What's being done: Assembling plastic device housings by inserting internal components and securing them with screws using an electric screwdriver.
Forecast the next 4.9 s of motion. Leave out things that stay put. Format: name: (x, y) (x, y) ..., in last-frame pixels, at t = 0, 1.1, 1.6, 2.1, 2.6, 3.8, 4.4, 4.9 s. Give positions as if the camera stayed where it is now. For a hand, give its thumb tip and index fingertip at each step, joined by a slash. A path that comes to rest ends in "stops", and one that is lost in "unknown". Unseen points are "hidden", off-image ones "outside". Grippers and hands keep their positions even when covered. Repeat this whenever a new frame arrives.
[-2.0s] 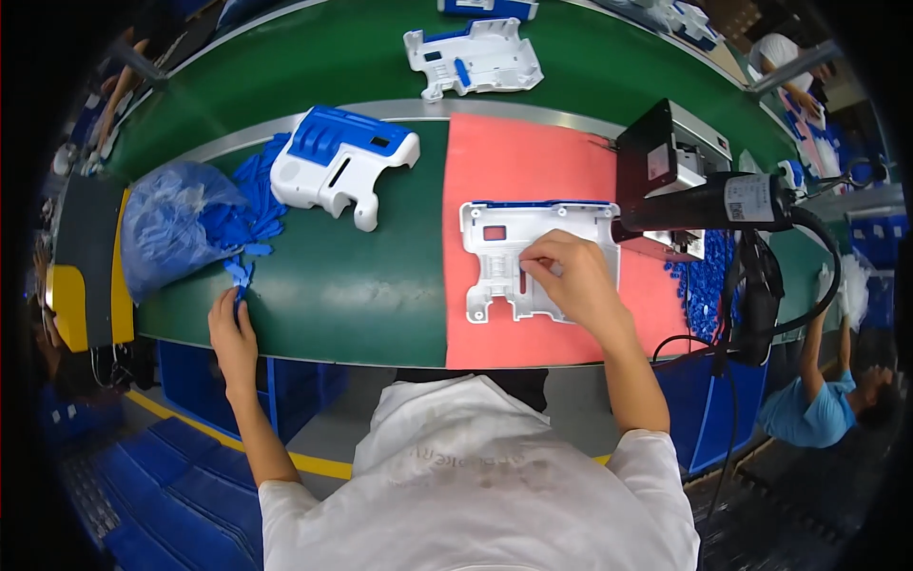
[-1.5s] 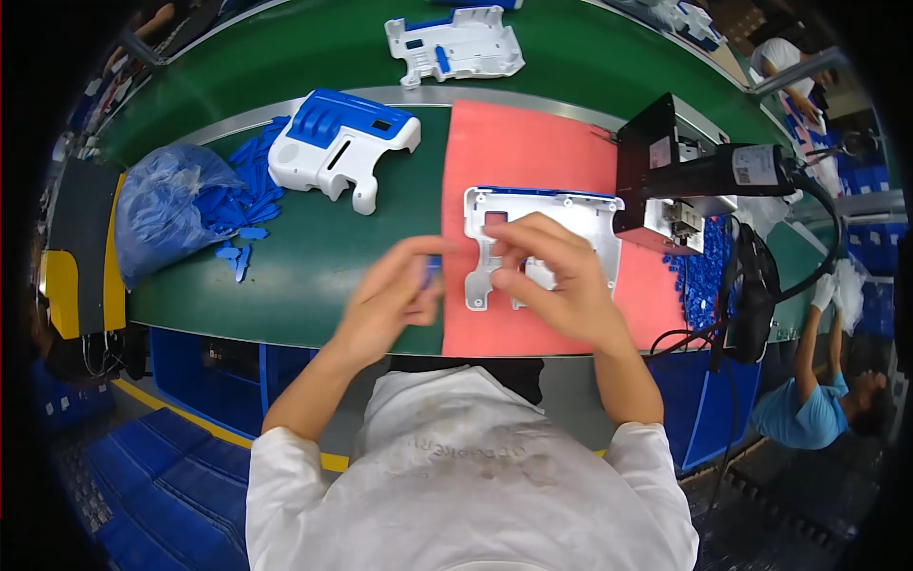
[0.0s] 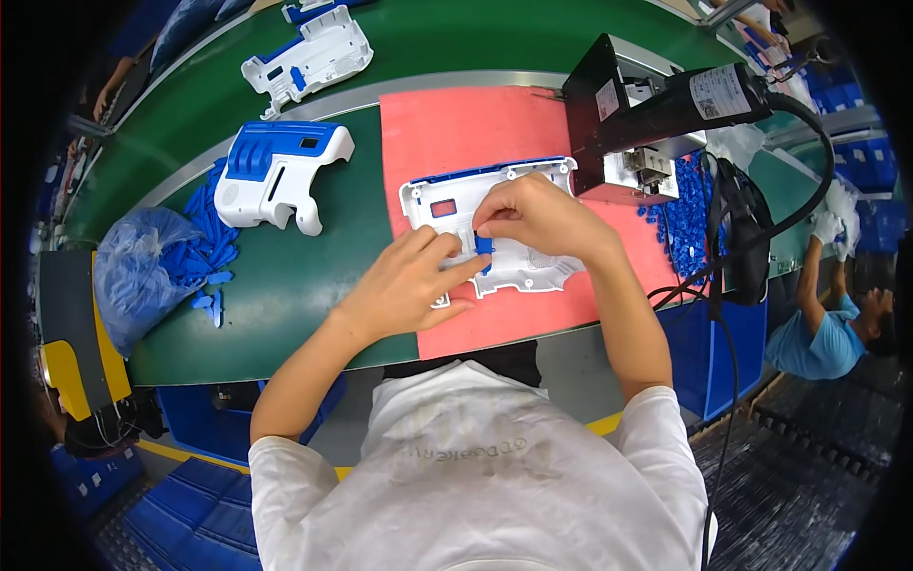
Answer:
small blue plastic strip insert: (484, 250) (485, 249) (483, 253) (478, 244) (496, 217) (491, 214) stops
black electric screwdriver: (682, 108) (682, 108) (682, 108) (727, 146) (765, 180) (557, 118) (764, 199) (757, 172)
left hand: (462, 306)/(483, 264) (461, 293)/(479, 263) (461, 295)/(478, 261) (452, 287)/(473, 258) (464, 255)/(483, 229) (485, 266)/(492, 232) (472, 263)/(491, 230) (466, 261)/(483, 229)
right hand: (489, 231)/(481, 223) (499, 245)/(493, 229) (492, 246)/(488, 227) (652, 144)/(713, 136) (698, 141)/(748, 129) (502, 134)/(544, 91) (722, 148)/(777, 142) (698, 150)/(742, 139)

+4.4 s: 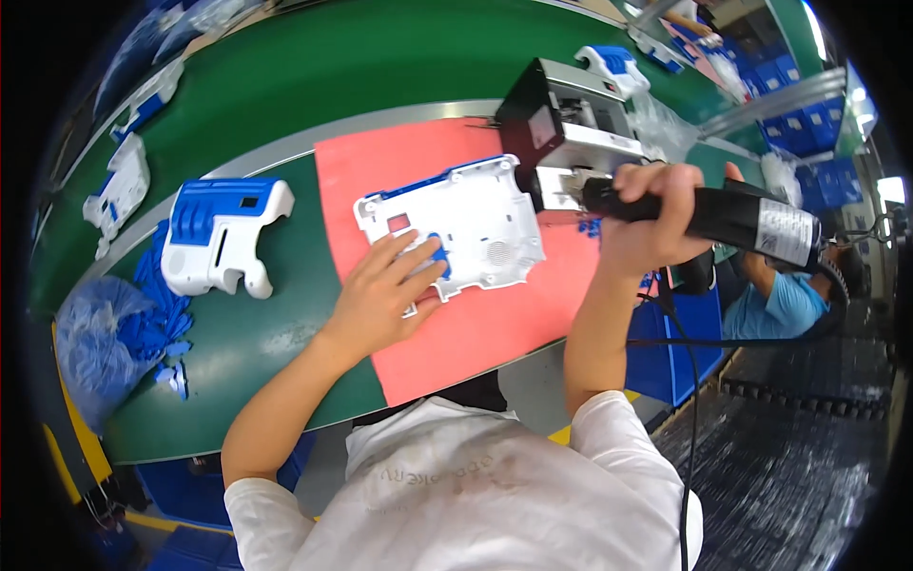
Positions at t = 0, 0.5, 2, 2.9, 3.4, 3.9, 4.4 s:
black electric screwdriver: (709, 216) (703, 183) (519, 215) (708, 188) (534, 191) (512, 210) (489, 220)
left hand: (426, 302)/(441, 268) (420, 301)/(433, 268) (435, 302)/(440, 269) (422, 303)/(435, 269) (436, 304)/(438, 245) (439, 303)/(438, 252) (436, 302)/(437, 252)
right hand: (663, 165)/(717, 149) (638, 165)/(680, 146) (467, 220)/(509, 176) (654, 169)/(693, 148) (464, 208)/(519, 139) (457, 216)/(510, 153) (444, 226)/(489, 166)

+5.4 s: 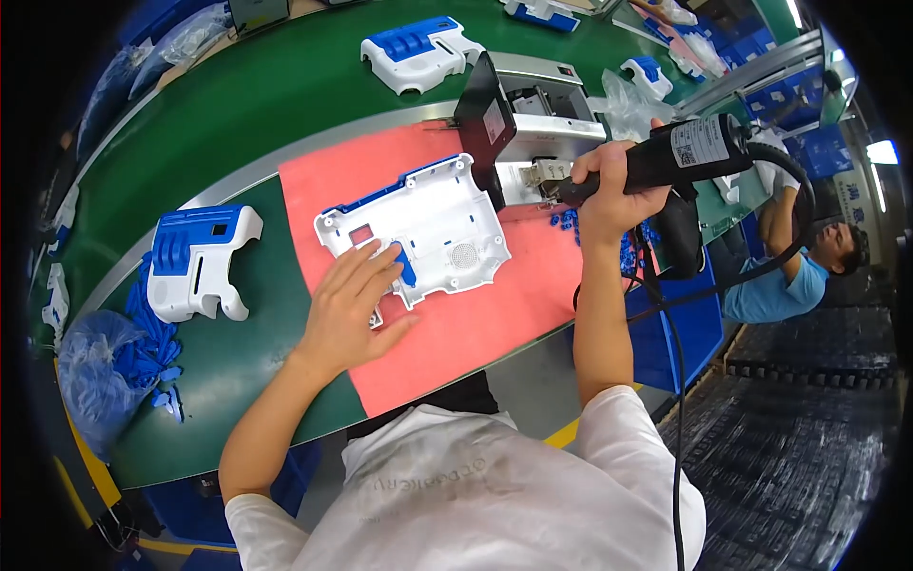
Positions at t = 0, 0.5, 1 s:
black electric screwdriver: (662, 158) (537, 230) (524, 250)
left hand: (405, 315)/(397, 270) (409, 315)/(417, 272) (411, 313)/(411, 274)
right hand: (604, 142)/(653, 118) (437, 248)/(497, 170) (420, 271)/(444, 237)

